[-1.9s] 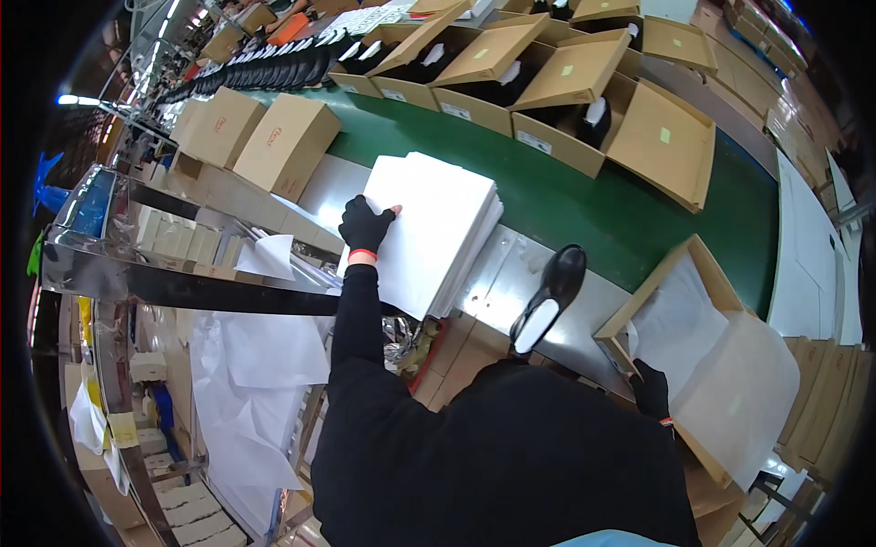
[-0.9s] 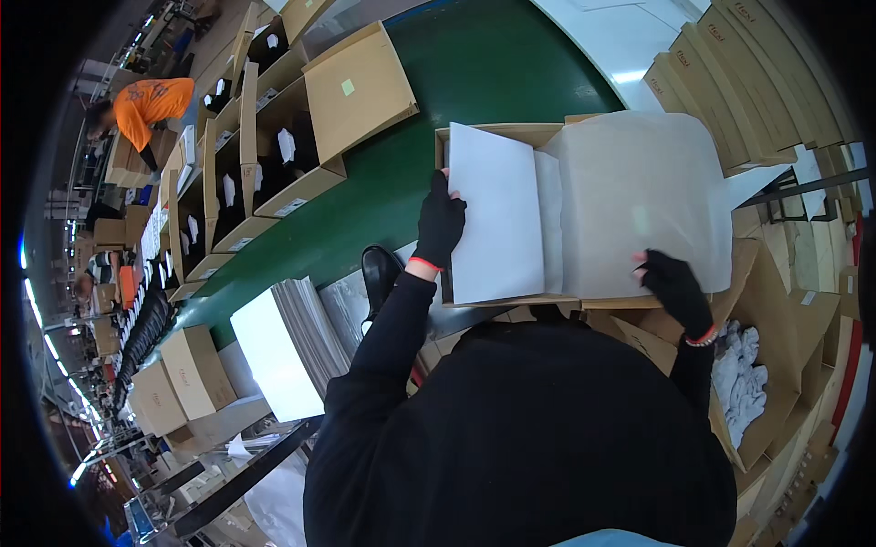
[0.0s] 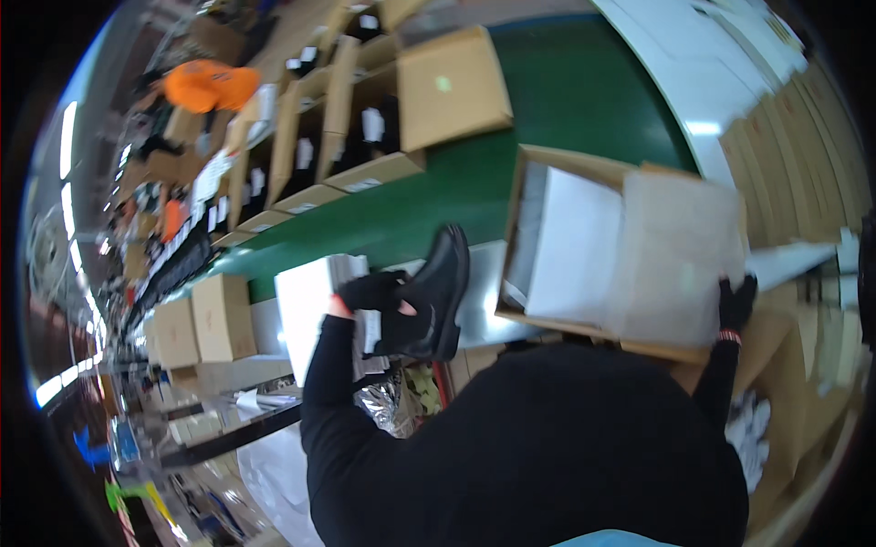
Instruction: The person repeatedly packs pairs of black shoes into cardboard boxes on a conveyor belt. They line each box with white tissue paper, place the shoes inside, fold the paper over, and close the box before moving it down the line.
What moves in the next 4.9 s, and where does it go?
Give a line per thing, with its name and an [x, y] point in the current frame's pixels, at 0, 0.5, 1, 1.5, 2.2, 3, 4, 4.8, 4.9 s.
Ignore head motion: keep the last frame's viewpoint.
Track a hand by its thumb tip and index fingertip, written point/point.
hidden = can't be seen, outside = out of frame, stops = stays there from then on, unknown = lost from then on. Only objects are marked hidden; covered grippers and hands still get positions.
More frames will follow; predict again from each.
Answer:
black ankle boot: [428, 301] [587, 279] [593, 279] hidden hidden hidden hidden hidden hidden
cardboard shoe box: [623, 253] [607, 261] [599, 260] [608, 265] [607, 261] [681, 235] [727, 212] stops
white tissue paper: [677, 260] [677, 260] [652, 273] [565, 256] [558, 261] [636, 259] hidden hidden hidden
left hand: [413, 312]/[411, 276] [574, 274]/[565, 252] [573, 278]/[572, 253] [510, 263]/[501, 215] [516, 332]/[509, 310] [487, 242]/[486, 223] [521, 296]/[520, 274] [504, 275]/[507, 255] [488, 289]/[493, 266]
right hand: [724, 278]/[750, 273] [696, 283]/[713, 280] [674, 300]/[681, 303] [531, 302]/[514, 297] [524, 220]/[527, 187] [789, 223]/[795, 202] [684, 235]/[702, 199] [698, 215]/[707, 199] [693, 222]/[709, 202]

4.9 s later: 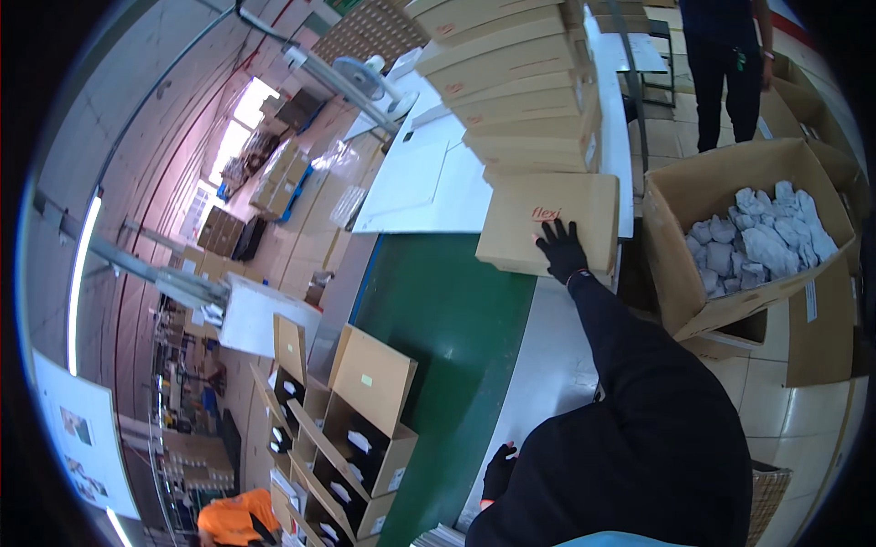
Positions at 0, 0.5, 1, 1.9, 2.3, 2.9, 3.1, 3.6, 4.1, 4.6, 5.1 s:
cardboard shoe box: [547, 223] [535, 220] [526, 206] [495, 241] stops
cardboard shoe box: [364, 417] [364, 417] [364, 417] [364, 417] [378, 404] [476, 409] [487, 393] [502, 391] [501, 423] [449, 522] [449, 522]
black ankle boot: [357, 469] [357, 469] [357, 469] [357, 469] [376, 462] [464, 432] [462, 410] [400, 445] [481, 505] [482, 493] [482, 493]
black ankle boot: [364, 440] [364, 440] [364, 440] [364, 440] [380, 423] [479, 422] [477, 397] [420, 488] outside outside outside
left hand: [520, 456]/[508, 442] [513, 478]/[502, 471] [522, 479]/[511, 474] [428, 443]/[403, 442] [422, 431]/[421, 426] [488, 440]/[467, 428] [499, 404]/[475, 402] [435, 505]/[412, 500] outside outside outside
right hand: [551, 258]/[538, 237] [553, 257]/[538, 222] [553, 240]/[536, 205] [553, 290]/[536, 266] [476, 394]/[456, 387] [560, 440]/[525, 447] [548, 439]/[524, 444] [565, 414]/[541, 417] [559, 406]/[543, 411] [517, 488]/[505, 492] outside

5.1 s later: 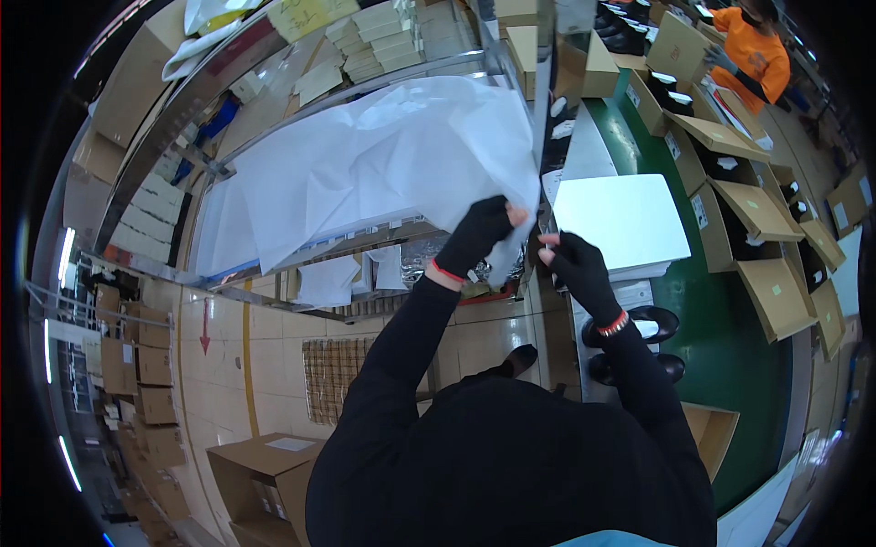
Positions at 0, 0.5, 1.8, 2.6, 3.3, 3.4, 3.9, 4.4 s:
white tissue paper: [397, 164] [431, 187] [638, 350] [604, 350] [710, 442] [706, 465] [673, 506] [669, 481]
left hand: [520, 211]/[516, 221] [339, 214]/[345, 205] [501, 72]/[491, 69] [414, 158]/[383, 120] [751, 316]/[763, 306] [746, 334]/[763, 312] [721, 356]/[716, 347] [702, 321]/[712, 318]
right hand: [545, 258]/[545, 248] [605, 238]/[599, 228] unknown

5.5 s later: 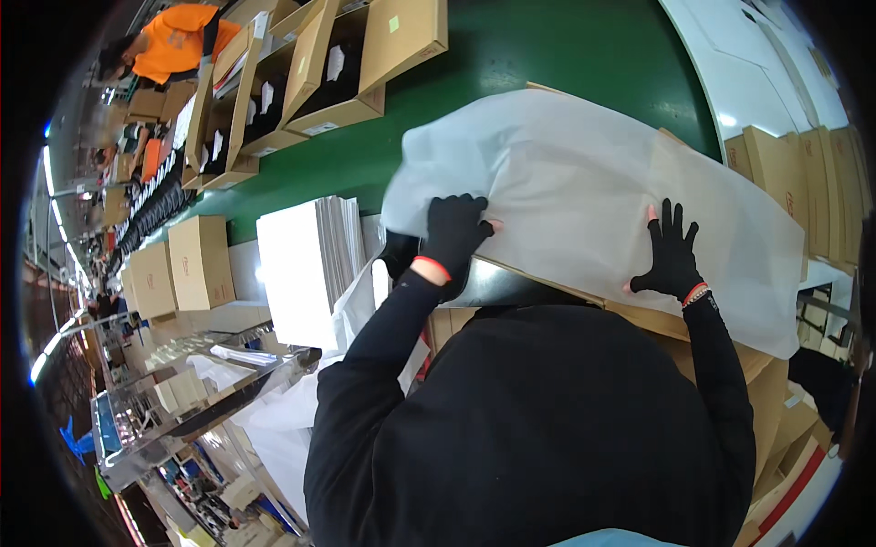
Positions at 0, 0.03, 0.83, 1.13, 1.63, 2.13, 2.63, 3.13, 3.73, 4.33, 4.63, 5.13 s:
black ankle boot: [394, 260] [394, 260] [394, 260] [394, 260] [394, 260] [401, 249] [324, 308] [600, 196] [568, 179] [573, 185] [573, 185] hidden
white tissue paper: [589, 205] [589, 203] [607, 203] [609, 210] [594, 202] [602, 197] [607, 223] [650, 220] [644, 231] [643, 230] [643, 231] [660, 239]
left hand: [495, 226]/[483, 210] [497, 224]/[486, 206] [520, 247]/[512, 211] [521, 232]/[512, 206] [507, 229]/[496, 205] [408, 322]/[380, 287] [279, 314]/[262, 281] [510, 218]/[496, 184] [506, 236]/[503, 208] [467, 195]/[458, 180] [469, 192]/[462, 172] [597, 232]/[604, 225]
right hand: [632, 289]/[657, 207] [632, 282]/[657, 204] [553, 111]/[555, 79] [602, 232]/[610, 158] [579, 244]/[584, 180] [579, 253]/[584, 180] [511, 266]/[489, 172] [619, 180]/[596, 181] [582, 173]/[566, 177] [619, 290]/[643, 253] [635, 289]/[660, 265] [656, 275]/[674, 260]

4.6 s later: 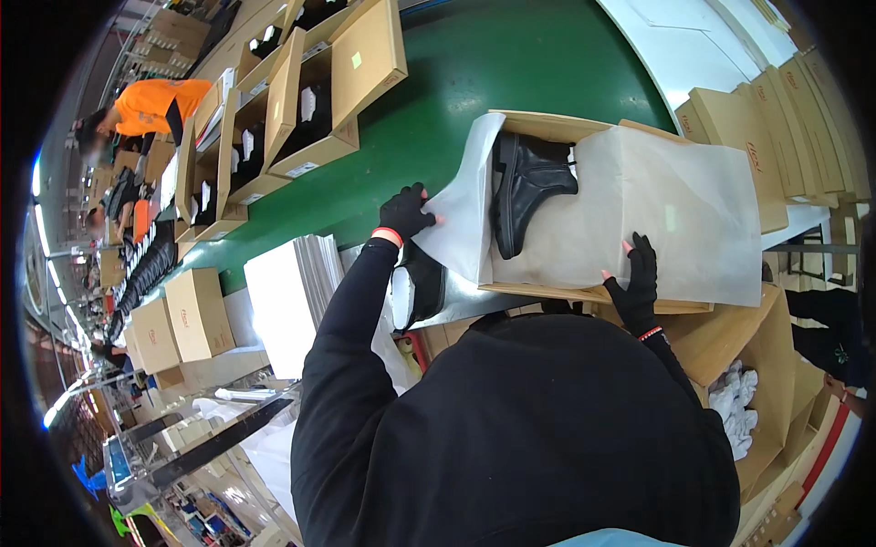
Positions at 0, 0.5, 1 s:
white tissue paper: [605, 215] [611, 213] [624, 199]
left hand: [434, 214]/[424, 196] [539, 218]/[548, 211] [527, 272]/[523, 233]
right hand: [608, 272]/[627, 242] [627, 254]/[642, 235] [553, 227]/[539, 184]

